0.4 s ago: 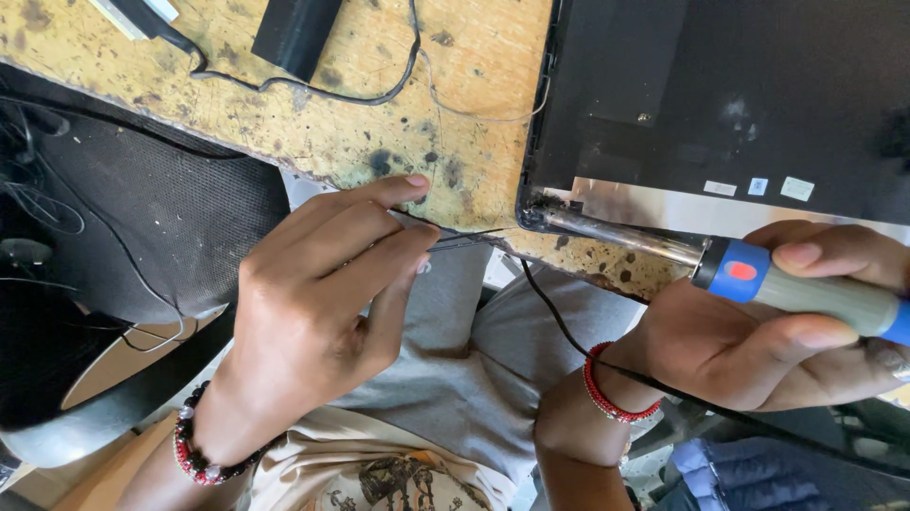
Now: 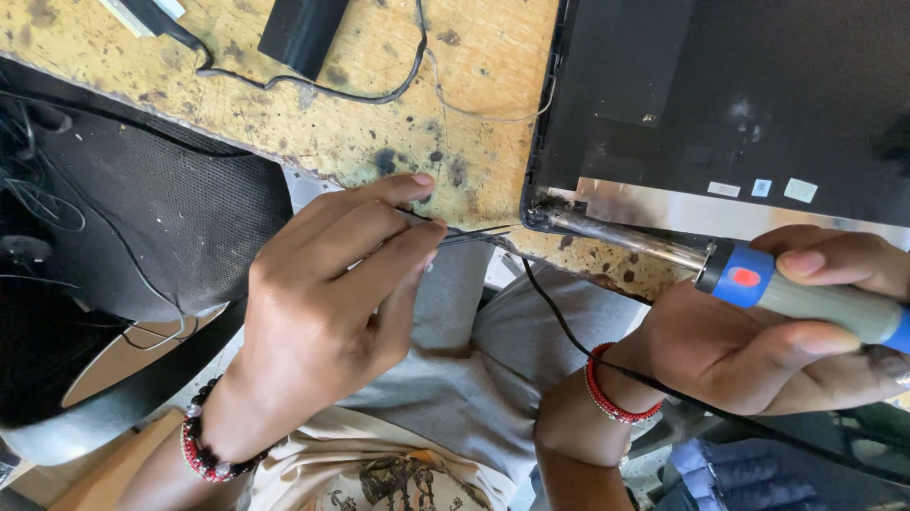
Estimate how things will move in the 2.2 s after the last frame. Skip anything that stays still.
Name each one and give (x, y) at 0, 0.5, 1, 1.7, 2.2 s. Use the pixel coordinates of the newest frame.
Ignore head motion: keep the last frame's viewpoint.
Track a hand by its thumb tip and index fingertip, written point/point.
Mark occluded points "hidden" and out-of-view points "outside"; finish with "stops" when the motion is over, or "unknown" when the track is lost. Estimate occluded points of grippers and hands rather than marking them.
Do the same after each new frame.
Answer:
right hand: (846, 327)/(793, 296) (854, 349)/outside (855, 327)/outside (852, 316)/outside (853, 314)/outside

